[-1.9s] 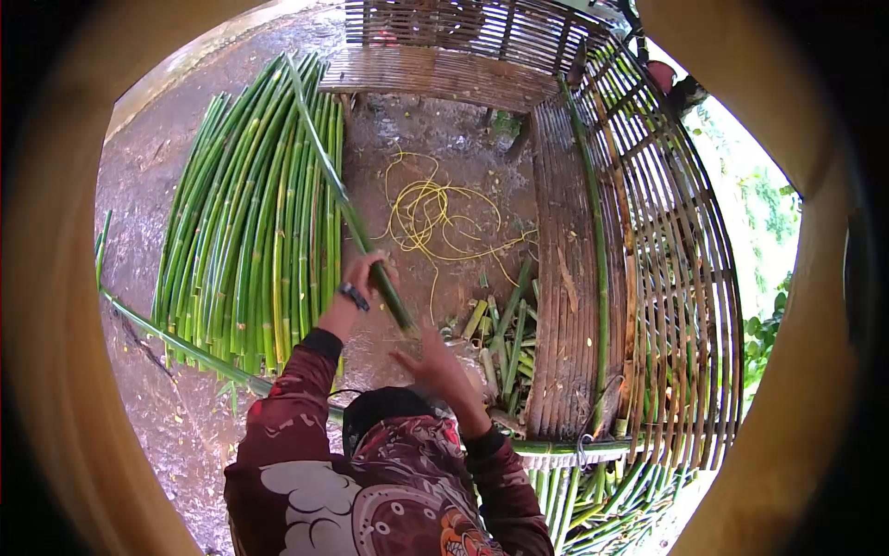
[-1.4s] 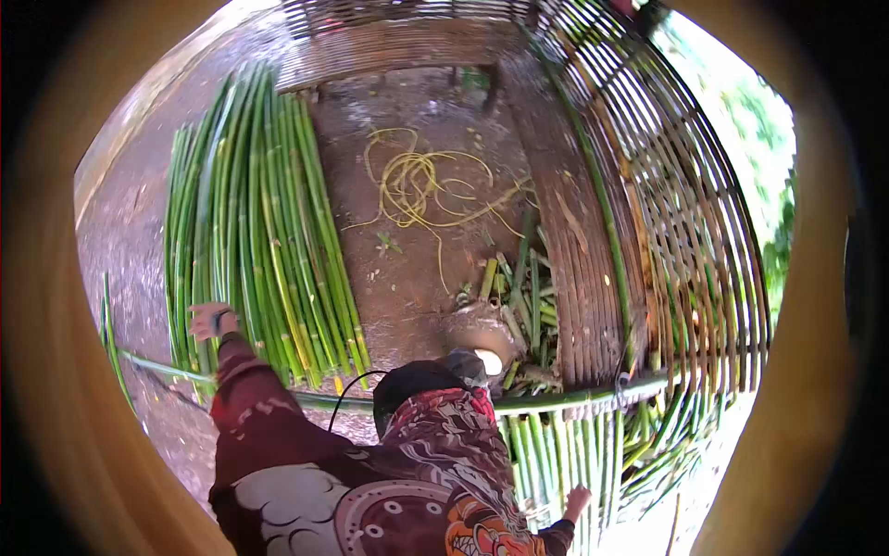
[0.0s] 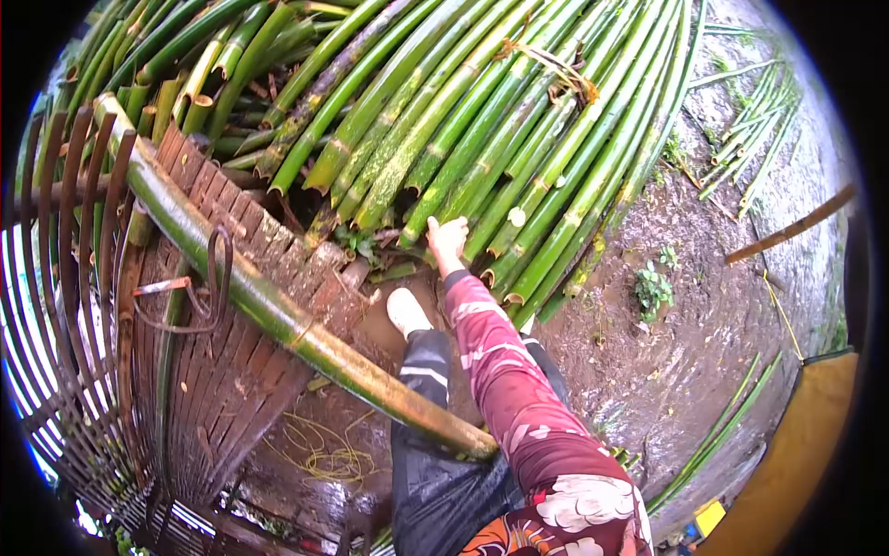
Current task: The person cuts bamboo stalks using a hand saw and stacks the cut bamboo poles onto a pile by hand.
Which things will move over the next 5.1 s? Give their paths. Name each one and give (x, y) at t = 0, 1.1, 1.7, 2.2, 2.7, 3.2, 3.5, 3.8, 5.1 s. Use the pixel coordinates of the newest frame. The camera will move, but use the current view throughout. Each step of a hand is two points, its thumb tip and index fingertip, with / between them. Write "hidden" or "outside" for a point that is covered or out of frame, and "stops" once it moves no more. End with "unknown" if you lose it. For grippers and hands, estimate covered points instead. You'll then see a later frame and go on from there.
thick green bamboo pole: (507, 125) (744, 209) (768, 212) (615, 466) outside (251, 488) (278, 537) (236, 493) (182, 392)
left hand: (384, 552)/(383, 549) (410, 516)/(402, 488) (561, 539)/(544, 517) outside (599, 464)/(545, 399) outside/(215, 540) outside (214, 541)/(188, 525) (177, 431)/(170, 419)
right hand: (429, 219)/(465, 221) (595, 434)/(595, 407) (607, 520)/(587, 494) (702, 278)/(660, 265) outside (660, 104)/(577, 154) (555, 18)/(533, 56) (425, 118)/(410, 142) (183, 317)/(200, 320)

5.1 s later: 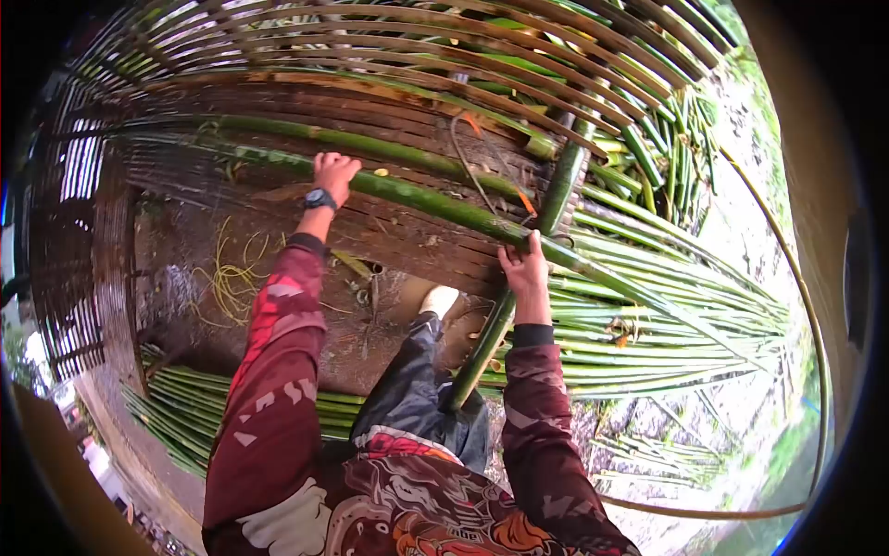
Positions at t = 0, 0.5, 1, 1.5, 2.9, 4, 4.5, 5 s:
thick green bamboo pole: (438, 204) (451, 214) (408, 208) (468, 225) (500, 206) (513, 260) stops
bow hand saw: (489, 170) (486, 166) (501, 173) (555, 240) (548, 252) (594, 314) (593, 322) (595, 323)
left hand: (342, 176)/(356, 167) (343, 184)/(356, 170) (343, 199)/(350, 165) (432, 211)/(441, 203) (435, 189)/(452, 175) (494, 255)/(509, 245) (496, 254)/(501, 246) (494, 255)/(501, 244)
right hand: (537, 233)/(524, 234) (540, 223)/(550, 216) (558, 211)/(564, 206) (583, 365)/(579, 352) (542, 306)/(537, 314) (587, 369)/(582, 374) (589, 378)/(582, 383) (593, 372)/(587, 374)

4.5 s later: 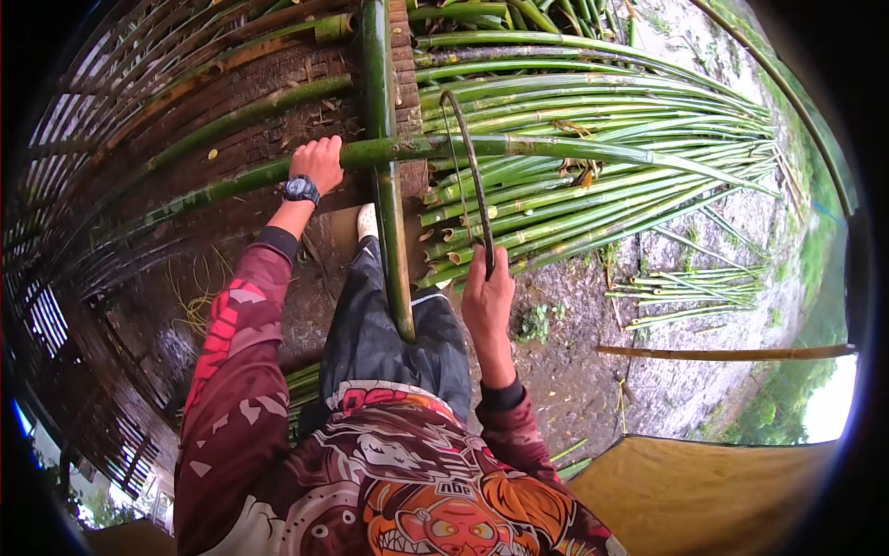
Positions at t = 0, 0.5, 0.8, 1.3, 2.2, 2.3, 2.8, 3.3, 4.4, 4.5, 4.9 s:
thick green bamboo pole: (354, 154) (352, 154) (353, 151) (348, 151) (348, 148) (349, 146) (351, 144) (349, 140) (348, 134) (351, 132) (350, 141)
bow hand saw: (467, 174) (469, 173) (449, 108) (448, 101) (448, 104) (447, 102) (445, 104) (451, 100) (468, 152) (445, 98) (449, 105)
left hand: (336, 159)/(333, 148) (335, 159)/(333, 145) (336, 157)/(334, 146) (340, 160)/(332, 145) (345, 158)/(335, 139) (343, 160)/(332, 141) (342, 160)/(336, 136) (339, 149)/(329, 134) (336, 150)/(334, 124) (336, 149)/(332, 127) (341, 141)/(331, 130)
right hand: (480, 250)/(480, 259) (483, 239)/(483, 244) (460, 154)/(461, 160) (455, 143)/(459, 155) (453, 151)/(455, 163) (455, 158)/(457, 169) (457, 142)/(462, 154) (459, 164)/(459, 179) (485, 212)/(483, 225) (467, 144)/(470, 159) (458, 150)/(459, 163)

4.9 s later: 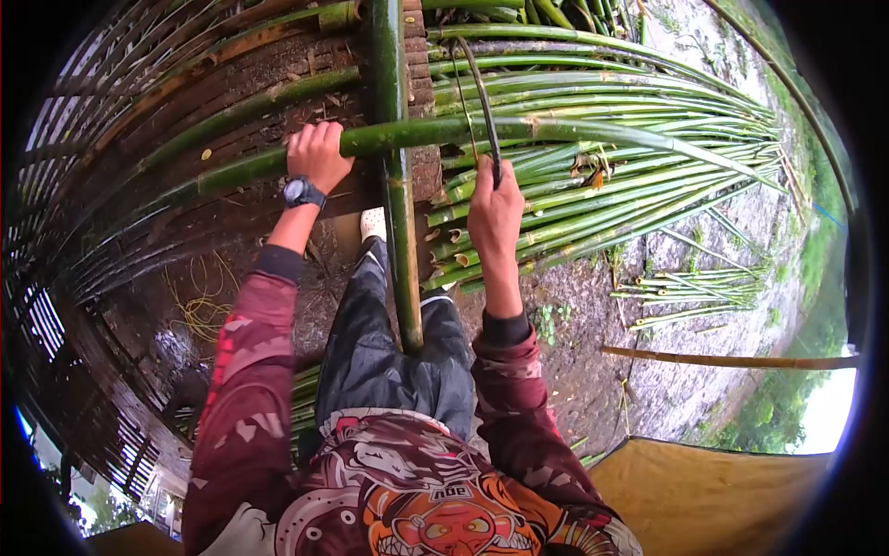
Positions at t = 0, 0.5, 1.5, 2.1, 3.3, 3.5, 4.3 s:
bow hand saw: (476, 106) (481, 131) (505, 189) (476, 111) (501, 187) (474, 106) (495, 161)
left hand: (349, 140)/(338, 129) (351, 163)/(338, 149) (350, 164)/(340, 141) (349, 150)/(338, 134) (348, 152)/(338, 128) (350, 150)/(342, 123) (347, 142)/(337, 119)
right hand: (486, 158)/(485, 171) (497, 210)/(493, 222) (523, 261)/(516, 267) (485, 176)/(485, 191) (515, 250)/(503, 254) (492, 153)/(490, 166) (507, 222)/(502, 231)

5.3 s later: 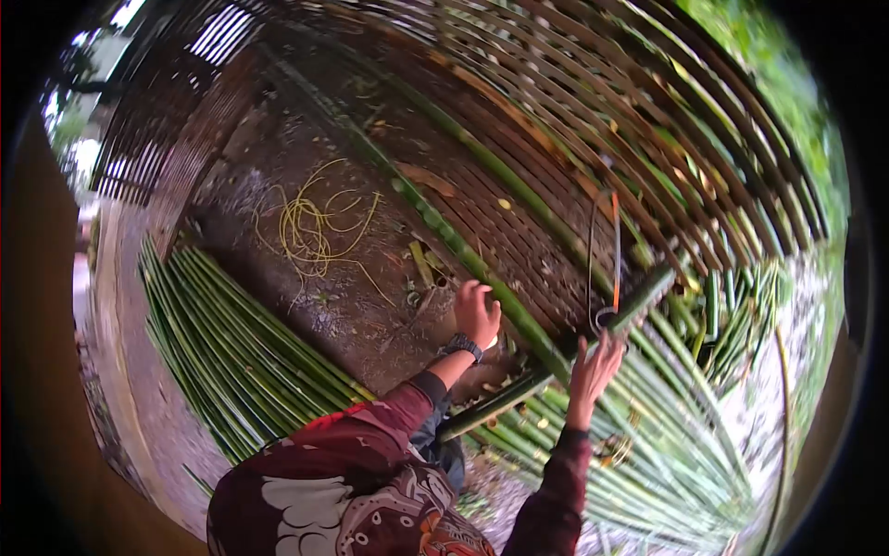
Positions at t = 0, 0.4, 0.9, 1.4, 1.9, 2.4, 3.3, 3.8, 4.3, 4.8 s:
thick green bamboo pole: (451, 239) (415, 233) (319, 334) (186, 378) (173, 418) hidden hidden hidden hidden hidden
slender green bamboo pole: hidden hidden hidden hidden hidden hidden (593, 464) (507, 443) (415, 260) (426, 305)
left hand: (499, 302)/(485, 289) (481, 288)/(480, 292) (421, 384)/(420, 383) (244, 391)/(251, 394) (230, 454)/(231, 458) (392, 407)/(400, 386) (553, 453)/(572, 435) (385, 392)/(406, 377) (346, 306)/(367, 295) (342, 210)/(382, 223)
right hand: (582, 342)/(606, 332) (561, 424)/(579, 410) (562, 459)/(570, 453) (296, 441)/(291, 412) (608, 454)/(613, 447) (515, 457)/(519, 456) (562, 428)/(556, 420) (579, 503)/(572, 490) (579, 430)/(577, 422) (554, 500)/(593, 477)

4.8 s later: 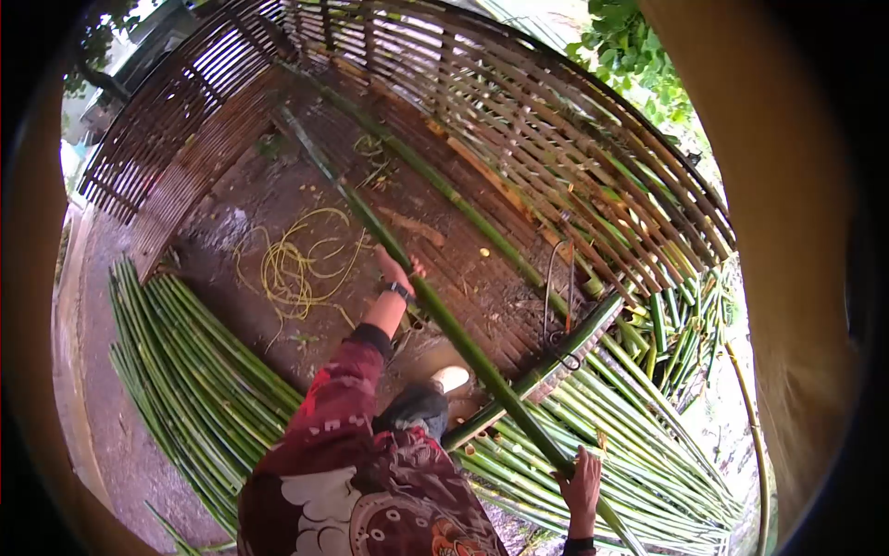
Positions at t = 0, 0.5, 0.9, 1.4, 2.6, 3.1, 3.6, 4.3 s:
slender green bamboo pole: (444, 320) (441, 264) (483, 297) (489, 319) (539, 292) (541, 304) (518, 348) (521, 350)
bow hand saw: (560, 299) (560, 299) (560, 299) (558, 292) (581, 347) (590, 361) (585, 414) (588, 392)
left hand: (372, 246)/(406, 258) (360, 182)/(385, 191) (481, 308)/(507, 300) (486, 322)/(502, 321) (529, 283)/(538, 281) (529, 297)/(540, 295) (533, 365)/(536, 362) (534, 366)/(535, 362)
right hand: (555, 477)/(584, 449) (547, 415)/(564, 399) (527, 362)/(543, 354) (557, 350)/(566, 346) (571, 375)/(571, 381) (577, 392)/(571, 397) (569, 444)/(561, 451) (570, 426)/(572, 424)

